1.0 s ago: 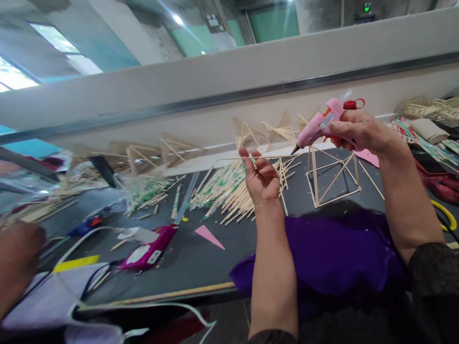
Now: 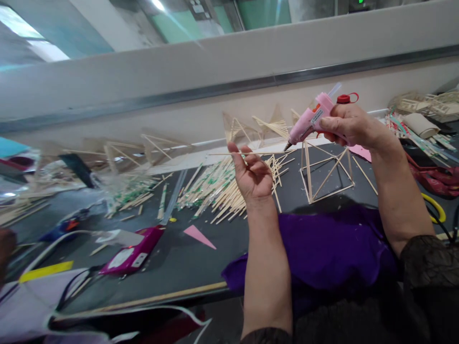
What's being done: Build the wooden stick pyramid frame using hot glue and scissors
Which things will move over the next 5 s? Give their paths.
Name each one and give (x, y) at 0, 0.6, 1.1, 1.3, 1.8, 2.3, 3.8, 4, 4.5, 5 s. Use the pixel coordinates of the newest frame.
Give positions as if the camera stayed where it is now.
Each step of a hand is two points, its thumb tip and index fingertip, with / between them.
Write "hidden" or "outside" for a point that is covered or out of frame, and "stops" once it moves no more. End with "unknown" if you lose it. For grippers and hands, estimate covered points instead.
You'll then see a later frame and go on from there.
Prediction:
pink hot glue gun: (315, 115) (315, 115) (315, 115) (316, 116) (317, 117) (352, 80) (372, 149) stops
thin wooden stick: (247, 154) (247, 154) (247, 154) (246, 154) (248, 153) (258, 150) (275, 146) (278, 142) (300, 142) (307, 150)
left hand: (229, 153)/(227, 138) (228, 154)/(227, 142) (229, 153)/(227, 139) (227, 154)/(228, 142) (231, 153)/(229, 142) (249, 146)/(245, 141) (274, 138)/(274, 135) (284, 140)/(286, 141) (308, 144)/(303, 152) (307, 183)/(304, 178)
right hand: (311, 124)/(328, 135) (312, 124)/(329, 136) (311, 125)/(327, 136) (311, 126)/(326, 135) (313, 125)/(323, 134) (348, 79)/(337, 91) unknown

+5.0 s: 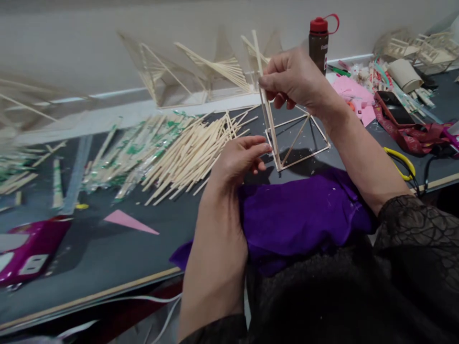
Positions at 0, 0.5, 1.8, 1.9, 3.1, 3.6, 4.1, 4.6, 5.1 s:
thin wooden stick: (266, 100) (266, 109) (267, 115) (267, 115) (268, 119) (271, 121) (272, 123) (274, 129) (274, 130)
left hand: (271, 148)/(267, 141) (282, 164)/(284, 152) (282, 166)/(286, 153) (282, 167)/(286, 153) (285, 166)/(286, 154) stops
right hand: (256, 80)/(263, 90) (261, 103)/(266, 108) (270, 116)/(265, 122) (269, 117)/(265, 123) (268, 116)/(266, 126) (272, 114)/(271, 122) (280, 110)/(270, 109) (281, 117)/(273, 113) (279, 116)/(273, 114)

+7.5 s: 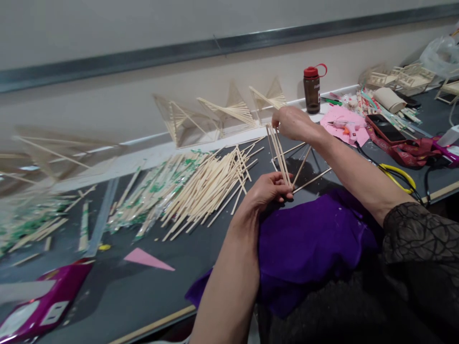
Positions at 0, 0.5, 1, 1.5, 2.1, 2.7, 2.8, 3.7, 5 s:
right hand: (284, 126)/(275, 129) (283, 127)/(274, 129) (264, 125)/(272, 124) (270, 124)/(271, 121) (259, 117)/(271, 124) (271, 125)/(272, 130) (270, 125)/(272, 130) (280, 129)/(276, 135) (281, 137)/(279, 144)

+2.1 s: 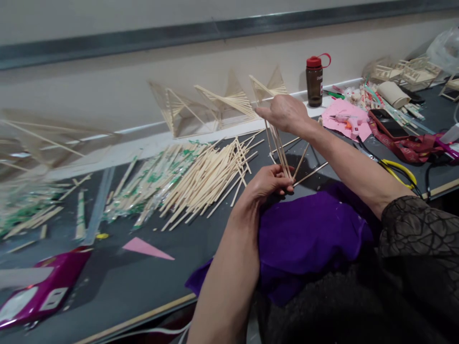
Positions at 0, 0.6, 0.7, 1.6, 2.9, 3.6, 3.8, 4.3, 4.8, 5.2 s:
left hand: (294, 183)/(294, 172) (294, 182)/(294, 172) (294, 183)/(294, 172) (295, 183)/(294, 173) (294, 182)/(294, 173) (296, 178)/(292, 173) (295, 180)/(292, 174) (294, 179)/(291, 174) (260, 134)/(257, 129) (271, 122)/(267, 116)
right hand: (260, 107)/(272, 115) (272, 116)/(273, 121) (271, 116)/(273, 122) (281, 121)/(277, 127) (282, 129)/(280, 137) (281, 130)/(280, 139) (279, 130)/(278, 140) (278, 131)/(278, 142) (274, 131)/(274, 139) (264, 130)/(267, 138)

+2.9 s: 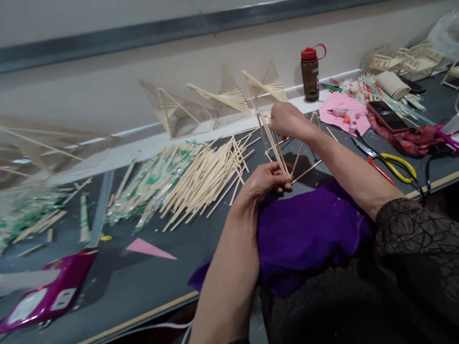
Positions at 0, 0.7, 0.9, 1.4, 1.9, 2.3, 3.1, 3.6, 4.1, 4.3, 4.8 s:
left hand: (292, 179)/(291, 170) (293, 175)/(290, 170) (293, 177)/(289, 171) (292, 176)/(288, 171) (255, 132)/(252, 126) (265, 118)/(261, 112) (268, 119)/(264, 115) stops
right hand: (278, 125)/(276, 134) (277, 126)/(276, 135) (274, 127)/(274, 137) (273, 127)/(274, 138) (269, 127)/(270, 136) (259, 127)/(262, 135) (259, 129)/(262, 133) stops

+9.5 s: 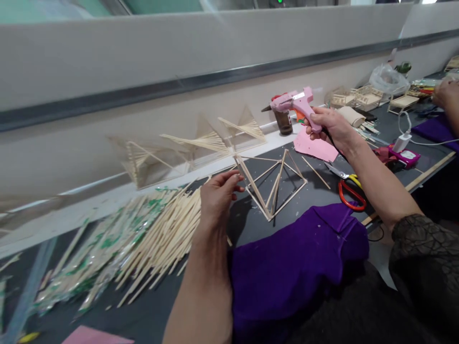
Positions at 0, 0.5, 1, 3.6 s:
pink hot glue gun: (296, 101) (284, 98) (257, 116) (262, 121)
left hand: (242, 176)/(240, 173) (240, 175)/(238, 173) (234, 174)/(230, 168) (318, 208)/(326, 205)
right hand: (305, 120)/(305, 117) (295, 119)/(296, 117) (265, 134)/(262, 130) (226, 110)/(226, 118)

